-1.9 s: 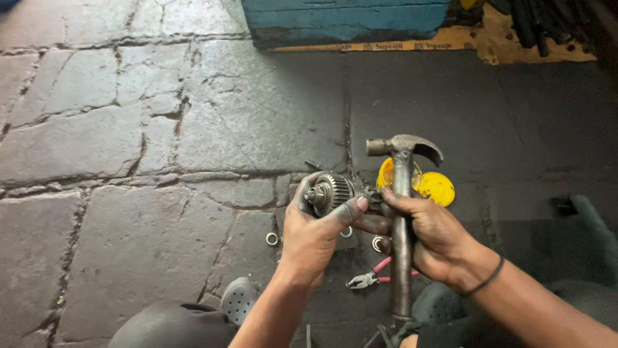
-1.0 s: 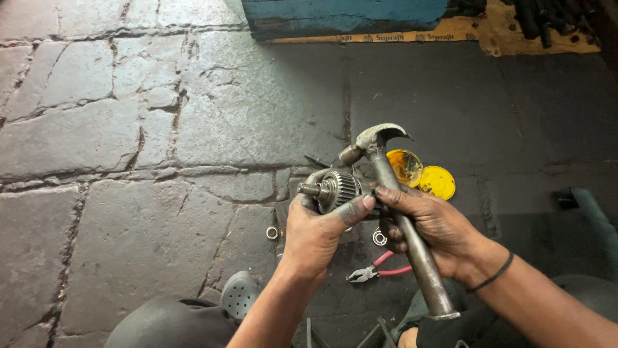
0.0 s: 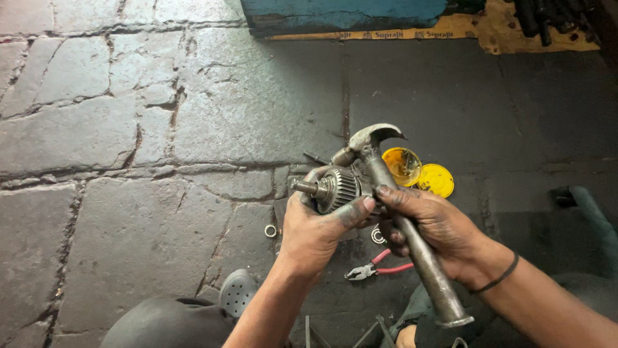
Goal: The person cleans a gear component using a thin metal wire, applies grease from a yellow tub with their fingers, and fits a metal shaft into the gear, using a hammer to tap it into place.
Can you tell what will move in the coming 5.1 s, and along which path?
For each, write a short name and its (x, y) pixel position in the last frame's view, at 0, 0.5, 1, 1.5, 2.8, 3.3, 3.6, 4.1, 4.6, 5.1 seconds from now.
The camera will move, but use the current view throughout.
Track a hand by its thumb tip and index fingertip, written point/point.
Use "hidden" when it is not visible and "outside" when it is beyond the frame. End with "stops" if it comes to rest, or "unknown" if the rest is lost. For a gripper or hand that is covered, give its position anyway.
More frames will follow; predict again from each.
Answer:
metal gear assembly with shaft: (340, 190) (346, 197) (323, 194) (312, 203) (321, 214) (325, 216) (318, 206) (311, 195) (308, 191) (342, 221)
steel claw hammer: (403, 217) (401, 225) (380, 228) (378, 231) (346, 238) stops
left hand: (368, 202)/(356, 180) (379, 217)/(355, 176) (358, 204)/(337, 180) (331, 191)/(326, 192) (352, 219)/(332, 195) (356, 224)/(337, 184) (349, 207)/(326, 184) (327, 207)/(294, 169) (320, 214)/(294, 174) (360, 250)/(330, 168)
right hand: (389, 189)/(381, 207) (390, 190)/(384, 214) (356, 209)/(346, 201) (365, 233)/(367, 237) (368, 220)/(350, 205) (364, 227)/(323, 188) (374, 235)/(332, 185) (353, 251)/(327, 179) (362, 259)/(327, 195) (387, 219)/(338, 181)

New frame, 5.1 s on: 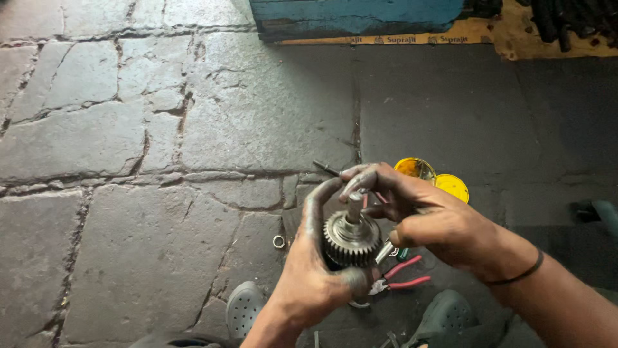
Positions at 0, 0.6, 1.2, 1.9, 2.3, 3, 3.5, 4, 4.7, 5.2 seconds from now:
metal gear assembly with shaft: (351, 239) (374, 284) (346, 248) (326, 220) (319, 217) (310, 209) (327, 224) (335, 234) (349, 209) (359, 222)
left hand: (371, 273)/(340, 181) (396, 329)/(405, 244) (367, 276)/(376, 216) (356, 224)/(313, 201) (350, 220)/(301, 196) (338, 215)/(304, 199) (351, 228)/(329, 205) (328, 221)/(345, 224) (328, 191)/(357, 195) (367, 209)/(376, 215)
right hand: (401, 241)/(348, 197) (433, 227)/(364, 261) (431, 187)/(345, 216) (393, 201)/(334, 200) (382, 205)/(333, 198) (443, 121)/(395, 136) (412, 202)/(419, 195) (414, 200)/(420, 197) (350, 243)/(364, 197) (380, 242)/(405, 188)

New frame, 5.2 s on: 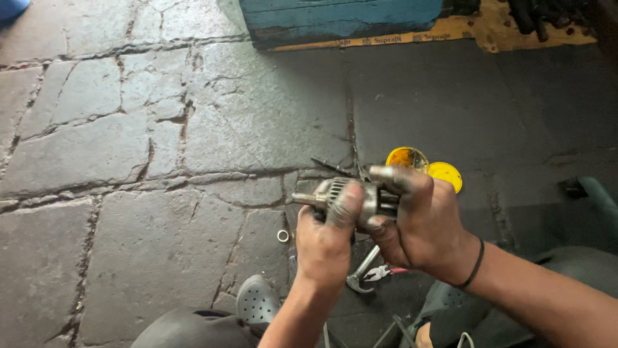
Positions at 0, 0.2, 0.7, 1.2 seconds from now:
left hand: (354, 188)/(364, 195) (373, 197)/(367, 192) (383, 205)/(369, 187) (372, 204)/(364, 192)
right hand: (368, 217)/(387, 167) (395, 179)/(380, 161) (399, 179)/(377, 173) (381, 235)/(389, 176)

